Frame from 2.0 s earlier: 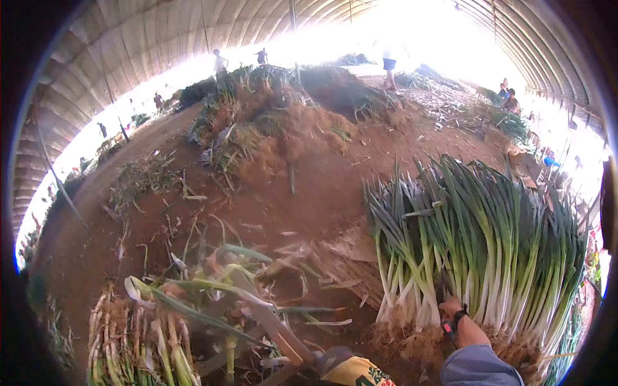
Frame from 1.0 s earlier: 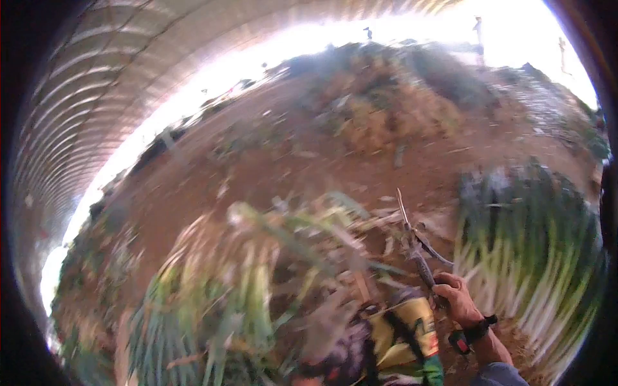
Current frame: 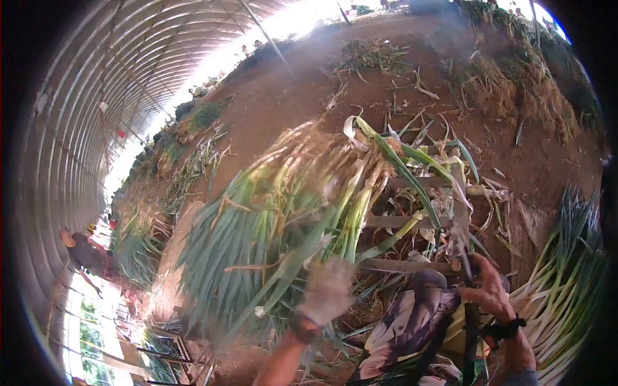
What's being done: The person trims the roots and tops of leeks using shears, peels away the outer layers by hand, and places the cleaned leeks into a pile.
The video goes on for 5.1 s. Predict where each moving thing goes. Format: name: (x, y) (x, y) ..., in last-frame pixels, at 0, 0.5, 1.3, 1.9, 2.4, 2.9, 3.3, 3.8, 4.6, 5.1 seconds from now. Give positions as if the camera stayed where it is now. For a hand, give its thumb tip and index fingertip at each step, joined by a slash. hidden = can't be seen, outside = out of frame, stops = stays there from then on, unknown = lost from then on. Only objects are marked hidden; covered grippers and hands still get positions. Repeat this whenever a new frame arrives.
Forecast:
metal shears with hose: (463, 246) (478, 234) (485, 236) (479, 224) (480, 222) (476, 222) (482, 224) (485, 225) (491, 228) (493, 224)
bunch of unpeeled leeks: (354, 212) (354, 212) (354, 212) (354, 212) (385, 207) (382, 209) (380, 213) (381, 215) (378, 219) (360, 190)
left hand: (350, 291)/(354, 266) (329, 261)/(340, 251) (304, 284)/(318, 272) (362, 212)/(335, 194) (390, 220)/(365, 208) (361, 227)/(340, 211) (356, 229)/(335, 217) (382, 241)/(368, 201) (385, 227)/(364, 211) (367, 205)/(349, 186)
right hand: (460, 292)/(467, 257) (473, 270)/(476, 246) (480, 261)/(479, 242) (478, 249)/(477, 235) (478, 245)/(476, 232) (473, 250)/(473, 236) (482, 252)/(480, 237) (486, 251)/(483, 238) (490, 253)/(489, 240) (489, 249)/(490, 235)

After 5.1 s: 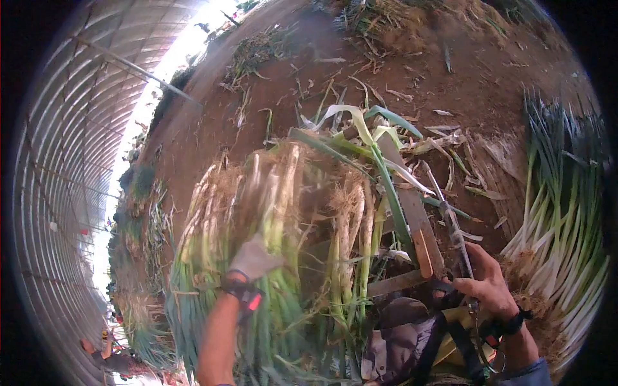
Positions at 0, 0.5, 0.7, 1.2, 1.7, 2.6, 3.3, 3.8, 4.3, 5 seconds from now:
metal shears with hose: (455, 234) (453, 240) (452, 241) (447, 238) (455, 237) (446, 258) (423, 276) (406, 278) (401, 266) (383, 213)
bunch of unpeeled leeks: (275, 241) (289, 253) (289, 253) (289, 253) hidden hidden hidden hidden hidden hidden
slender leek: (365, 265) (365, 265) (364, 268) (363, 267) (348, 235) (366, 274) (361, 268) (365, 261) (359, 256) (358, 264)
thick leek: (346, 265) (346, 265) (347, 265) (354, 261) (330, 230) (349, 243) stops
left hand: (287, 262)/(262, 241) (354, 292)/(318, 262) (373, 288)/(326, 265) (370, 281)/(337, 258) (342, 236)/(316, 228) (313, 358)/(308, 359) (374, 275)/(365, 272) (390, 263)/(374, 261) (386, 253)/(370, 251) (386, 262)/(375, 258)
right hand: (455, 284)/(456, 244) (453, 287)/(453, 247) (452, 293)/(452, 249) (447, 292)/(449, 249) (455, 288)/(458, 247) (447, 304)/(453, 260) (429, 308)/(435, 272) (416, 308)/(429, 277) (412, 294)/(422, 261) (389, 234)/(404, 216)

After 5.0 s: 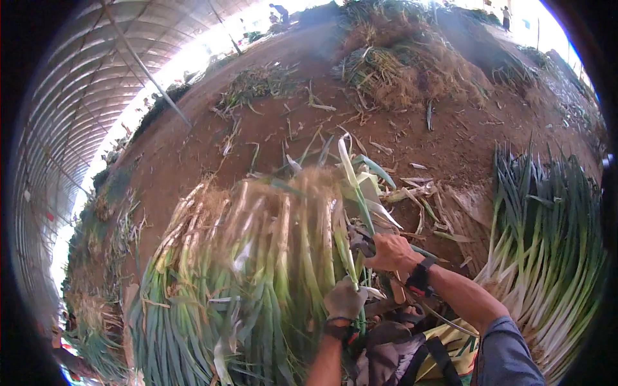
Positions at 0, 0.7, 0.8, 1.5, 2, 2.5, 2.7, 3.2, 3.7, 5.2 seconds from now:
metal shears with hose: (363, 244) (389, 286) (396, 291) (375, 312) (356, 274) (347, 247) (362, 261) (377, 287) (386, 295) (362, 313)
slender leek: (351, 273) (349, 281) (363, 287) (378, 290) stops
thick leek: (329, 270) (329, 270) (329, 270) (330, 279) (329, 277) (329, 264) (333, 263) (347, 271) stops
left hand: (363, 288)/(352, 285) (362, 292)/(351, 284) (371, 300)/(361, 291) (334, 303)/(325, 290) (345, 298)/(332, 296) (335, 286)/(328, 280) (342, 286)/(332, 280) (335, 283)/(329, 279) (329, 273)/(321, 271) (313, 317)/(314, 313)
right hand: (368, 262)/(381, 248) (406, 310)/(407, 283) (410, 310)/(409, 281) (392, 331)/(401, 312) (366, 294)/(379, 275) (353, 265)/(368, 250) (374, 286)/(388, 268) (391, 309)/(405, 290) (397, 318)/(408, 298) (381, 332)/(389, 311)

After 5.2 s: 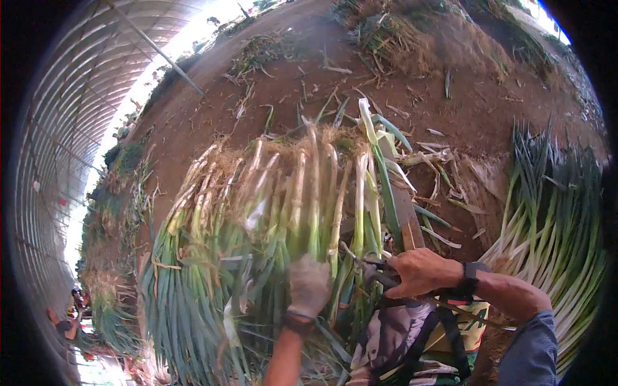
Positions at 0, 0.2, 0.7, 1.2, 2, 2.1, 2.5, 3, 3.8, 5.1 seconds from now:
metal shears with hose: (375, 272) (372, 256) (361, 227) (360, 213) (361, 259) (359, 252) (345, 223) (343, 194) (378, 228) (331, 192)
thin leek: (333, 251) (334, 248) (333, 243) (341, 221) (359, 218) (359, 218) (359, 218) (359, 218) (359, 218) hidden
long leek: (325, 222) (325, 222) (325, 222) (325, 222) (325, 222) (331, 213) (327, 215) (325, 211) (350, 235) (350, 235)
long leek: (314, 232) (314, 232) (314, 232) (314, 232) (314, 232) (314, 232) (314, 232) (314, 232) (322, 215) (317, 211)
left hand: (324, 275)/(326, 272) (333, 271)/(332, 269) (337, 266)/(330, 258) (339, 242)/(335, 240) (318, 248)/(308, 227) (321, 249)/(313, 230) (324, 241)/(316, 237) (328, 234)/(316, 226) (337, 245)/(330, 238) (328, 240)/(317, 237)
right hand: (392, 294)/(402, 272) (387, 281)/(400, 260) (373, 250)/(389, 235) (370, 238)/(386, 226) (378, 279)/(391, 264) (375, 274)/(388, 259) (360, 244)/(373, 229) (349, 210)/(363, 198) (388, 252)/(403, 237) (334, 208)/(348, 196)

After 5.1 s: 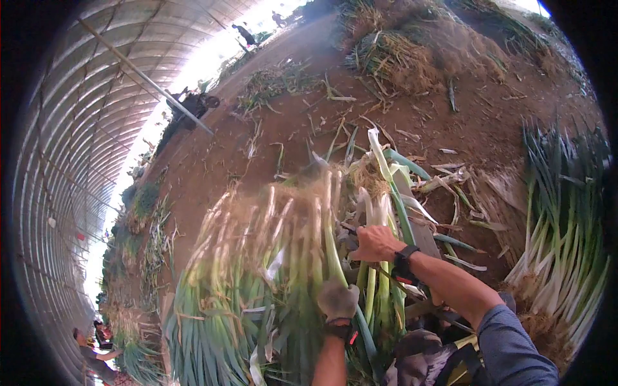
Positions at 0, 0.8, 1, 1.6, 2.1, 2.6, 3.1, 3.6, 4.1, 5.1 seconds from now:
metal shears with hose: (349, 240) (383, 276) (391, 278) (381, 287) (380, 310) (369, 286) (378, 278) (386, 314) (363, 277) (359, 282)
long leek: (335, 265) (337, 269) (344, 282) (363, 298) stops
thin leek: hidden hidden hidden (333, 247) (333, 247) (329, 259) (335, 249) (344, 289) (350, 300) (352, 306)
left hand: (350, 286)/(338, 285) (346, 287)/(342, 284) (352, 308)/(347, 302) (362, 323)/(350, 313) (322, 259)/(317, 255) (342, 277)/(334, 267) (337, 262)/(327, 252) (348, 313)/(339, 297) (352, 327)/(345, 312) (356, 328)/(347, 313)
right hand: (353, 257)/(367, 241) (400, 302)/(408, 279) (409, 304)/(418, 279) (398, 310)/(411, 289) (400, 325)/(408, 305) (387, 305)/(396, 287) (394, 299)/(407, 282) (407, 335)/(416, 312) (378, 295)/(390, 283) (377, 300)/(387, 280)

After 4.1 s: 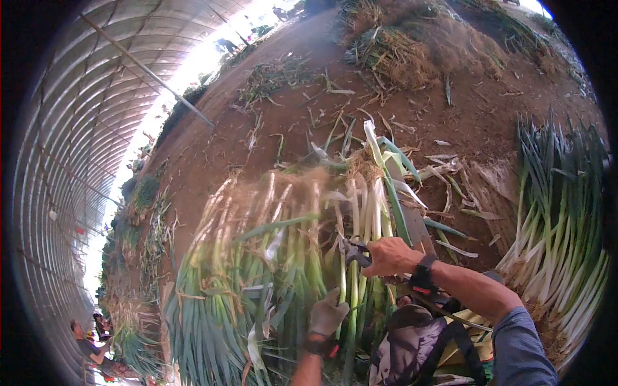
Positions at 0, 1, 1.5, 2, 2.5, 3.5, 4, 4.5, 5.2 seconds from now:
metal shears with hose: (354, 252) (352, 258) (347, 287) (350, 260) (356, 275) (346, 239) (361, 258) (398, 256) (419, 274)
pale-stemmed leek: (313, 253) (313, 253) (313, 262) (331, 259) (329, 266) (331, 262) (331, 260) (352, 264) hidden
left hand: (345, 303)/(339, 288) (349, 304)/(341, 290) (325, 283)/(313, 277) (336, 278)/(329, 276) (339, 277)/(323, 279) (324, 278)/(321, 275) (329, 278)/(325, 276) (335, 284)/(324, 275) (364, 273)/(351, 261)
right hand: (369, 269)/(380, 259) (368, 274)/(377, 256) (366, 304)/(376, 288) (367, 280)/(379, 265) (372, 294)/(386, 279) (359, 256)/(372, 246) (375, 278)/(391, 263) (404, 276)/(417, 256) (425, 292)/(437, 265)

